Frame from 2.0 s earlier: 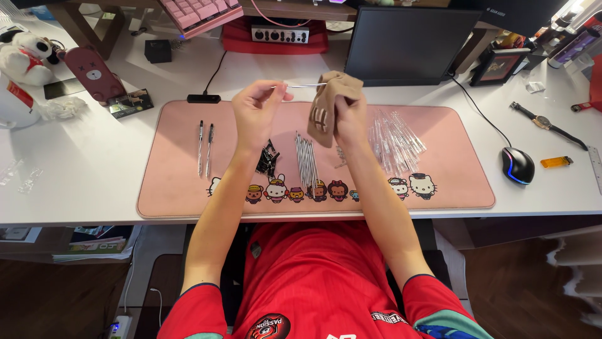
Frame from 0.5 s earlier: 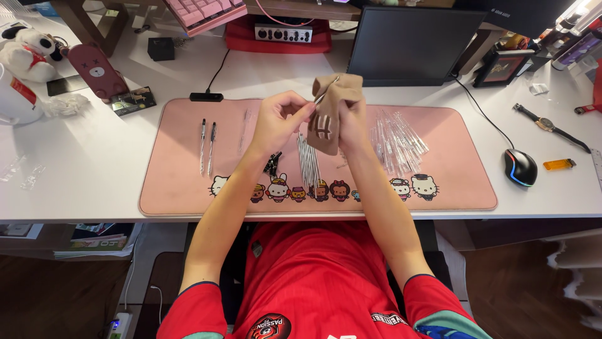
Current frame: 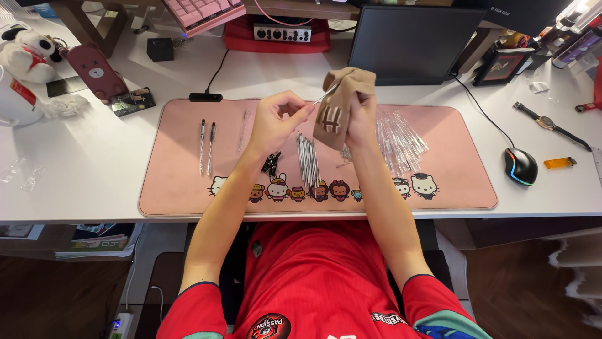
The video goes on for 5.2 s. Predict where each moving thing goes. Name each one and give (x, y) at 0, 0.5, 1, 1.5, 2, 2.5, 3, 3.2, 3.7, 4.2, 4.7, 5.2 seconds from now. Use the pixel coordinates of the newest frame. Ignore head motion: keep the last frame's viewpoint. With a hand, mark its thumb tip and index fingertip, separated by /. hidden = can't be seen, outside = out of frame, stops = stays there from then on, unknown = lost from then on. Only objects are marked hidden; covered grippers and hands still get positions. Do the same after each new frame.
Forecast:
brown sock: (340, 104) (322, 111) (332, 104) (346, 45) (301, 88) (307, 93) stops
white pen refill: (322, 97) (317, 96) (318, 101) (285, 68) (276, 64) (294, 80) (313, 104) (333, 96) (359, 81) (349, 85) (347, 93) (345, 96)
clear pen barrel: (243, 129) (243, 129) (243, 129) (243, 129) (243, 129) (243, 129) (243, 129) (243, 129) (243, 129) (243, 129) (244, 121) (287, 114)
left hand: (311, 107)/(311, 108) (310, 104)/(309, 108) (313, 106)/(311, 109) (282, 85)/(280, 94) (269, 79)/(268, 89) (288, 88)/(289, 93) (292, 92)/(295, 106) (262, 83)/(265, 90) (220, 105)/(215, 107) (249, 113)/(236, 120) (247, 112)/(238, 116) (294, 105)/(295, 105)
right hand: (342, 75)/(338, 81) (317, 100)/(314, 101) (331, 81)/(329, 89) (349, 33)/(347, 30) (318, 95)/(305, 88) (299, 103)/(290, 84) (308, 107)/(305, 96) (325, 93)/(322, 89) (363, 76)/(353, 78) (367, 77)/(350, 81) (355, 81)/(359, 68) (355, 81)/(360, 73)

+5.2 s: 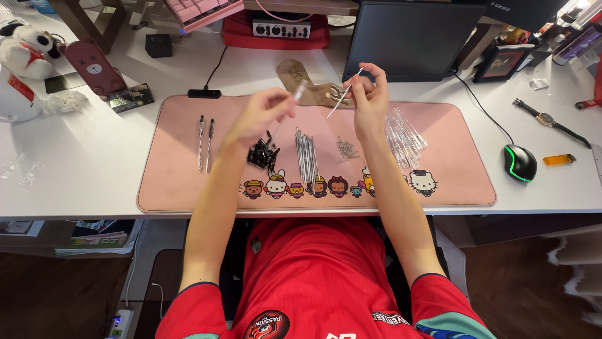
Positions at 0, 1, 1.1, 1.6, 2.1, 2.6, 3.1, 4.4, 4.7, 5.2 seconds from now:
white pen refill: (344, 93) (345, 93) (344, 94) (342, 92) (324, 102) (300, 124) (299, 125) (295, 121) stops
clear pen barrel: (285, 110) (302, 134) (302, 134) (302, 133) (298, 129) (298, 125) (298, 125) (295, 121) stops
left hand: (293, 102)/(295, 102) (311, 123)/(316, 129) (311, 123)/(316, 130) (311, 123)/(314, 130) (308, 117)/(312, 126) (307, 113)/(312, 117) (307, 113)/(311, 116) (303, 107)/(307, 112) stops
right hand: (354, 78)/(360, 70) (365, 73)/(370, 66) (365, 73)/(371, 66) (359, 75)/(364, 69) (347, 81)/(349, 77) (326, 91)/(327, 88) (327, 91)/(323, 93) (322, 96)/(318, 89) (321, 97)/(318, 89) (319, 100)/(314, 86)

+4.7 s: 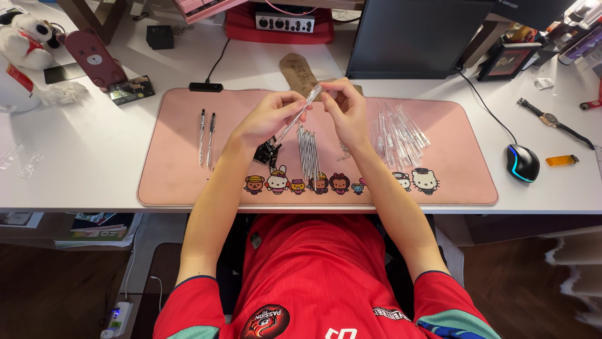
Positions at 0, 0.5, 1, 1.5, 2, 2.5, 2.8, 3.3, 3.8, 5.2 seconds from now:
white pen refill: (297, 116) (297, 116) (297, 115) (287, 108) (246, 90) (242, 104) (243, 110) (243, 110) hidden (238, 122)
clear pen barrel: (297, 116) (297, 116) (297, 115) (287, 108) (246, 90) (242, 104) (243, 110) (243, 110) hidden (238, 123)
black pen cap: hidden hidden hidden hidden hidden hidden hidden hidden (283, 86) (302, 75)
left hand: (305, 102)/(309, 107) (305, 101)/(309, 106) (304, 100)/(308, 105) (293, 94)/(298, 95) (250, 89)/(246, 91) (242, 105)/(238, 106) (244, 106)/(233, 110) (245, 106)/(233, 111) (264, 78)/(265, 89) (294, 87)/(296, 92)
right hand: (324, 93)/(321, 84) (322, 96)/(318, 82) (320, 96)/(317, 79) (331, 92)/(326, 74) (334, 105)/(334, 100) (283, 130)/(284, 127) (268, 128)/(277, 125) (274, 124)/(279, 120) (286, 79)/(285, 79) (321, 47)/(315, 50)

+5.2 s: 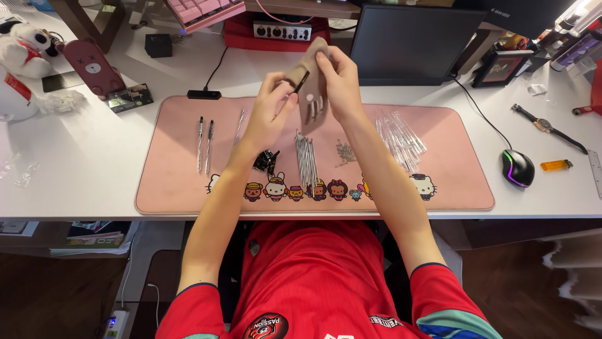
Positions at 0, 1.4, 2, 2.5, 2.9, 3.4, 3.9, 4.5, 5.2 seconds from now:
brown sock: (311, 87) (312, 110) (311, 114) (312, 117) (311, 116) (311, 117) stops
black pen cap: (301, 82) (299, 89) (301, 93) (304, 97) (303, 94) (302, 93) (301, 94) (303, 96) (305, 98)
right hand: (320, 54)/(313, 57) (309, 86)/(309, 94) (314, 94)/(321, 103) (310, 90)/(313, 98) (314, 90)/(313, 96) (315, 90)/(319, 100) (311, 92)/(314, 99) (309, 94)/(312, 102) (308, 96)/(314, 107)

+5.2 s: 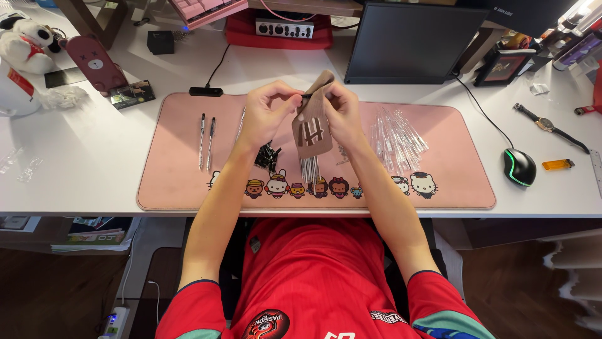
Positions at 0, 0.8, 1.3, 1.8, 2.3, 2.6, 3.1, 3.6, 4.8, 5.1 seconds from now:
black pen cap: (307, 96) (284, 81) (309, 96) stops
left hand: (303, 97)/(304, 94) (278, 80)/(281, 78) (311, 103)/(307, 98) (307, 97)/(307, 99) (308, 99)/(308, 98) (307, 97)/(307, 102) (309, 99)/(306, 102) stops
right hand: (310, 94)/(316, 106) (318, 85)/(318, 95) (317, 88)/(315, 92) (310, 94)/(308, 95) (324, 85)/(328, 97) (324, 87)/(328, 99) (325, 87)/(329, 97) (322, 88)/(326, 97) (326, 85)/(321, 94) (326, 84)/(323, 94)

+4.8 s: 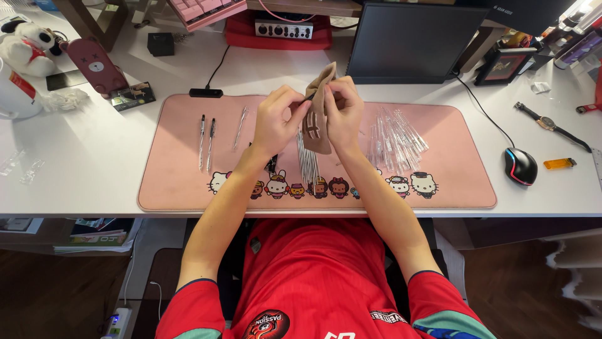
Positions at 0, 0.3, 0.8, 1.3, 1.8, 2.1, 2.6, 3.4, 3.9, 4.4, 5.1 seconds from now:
brown sock: (316, 111) (317, 111) (317, 115) (313, 113) (313, 114) (314, 114) (316, 115) (317, 115) (327, 83) (306, 75) (298, 109)
black pen cap: (309, 97) (308, 97) (307, 98) (305, 95) (305, 96) (306, 96) (304, 94) (296, 87) (266, 69) (265, 68) (295, 84)
left hand: (309, 99)/(305, 106) (309, 98)/(304, 106) (302, 95)/(301, 115) (304, 95)/(302, 102) (299, 91)/(301, 105) (302, 93)/(302, 102) (301, 92)/(301, 96) (288, 86)/(289, 91) (257, 75)/(262, 82) (254, 74)/(261, 82) (288, 86)/(287, 85)
right hand: (326, 85)/(321, 94) (325, 84)/(323, 94) (316, 89)/(319, 96) (315, 89)/(317, 97) (318, 88)/(319, 95) (319, 87)/(318, 94) (315, 89)/(316, 97) (307, 85)/(310, 95) (329, 51)/(330, 60) (307, 58)/(312, 60) (306, 88)/(299, 85)

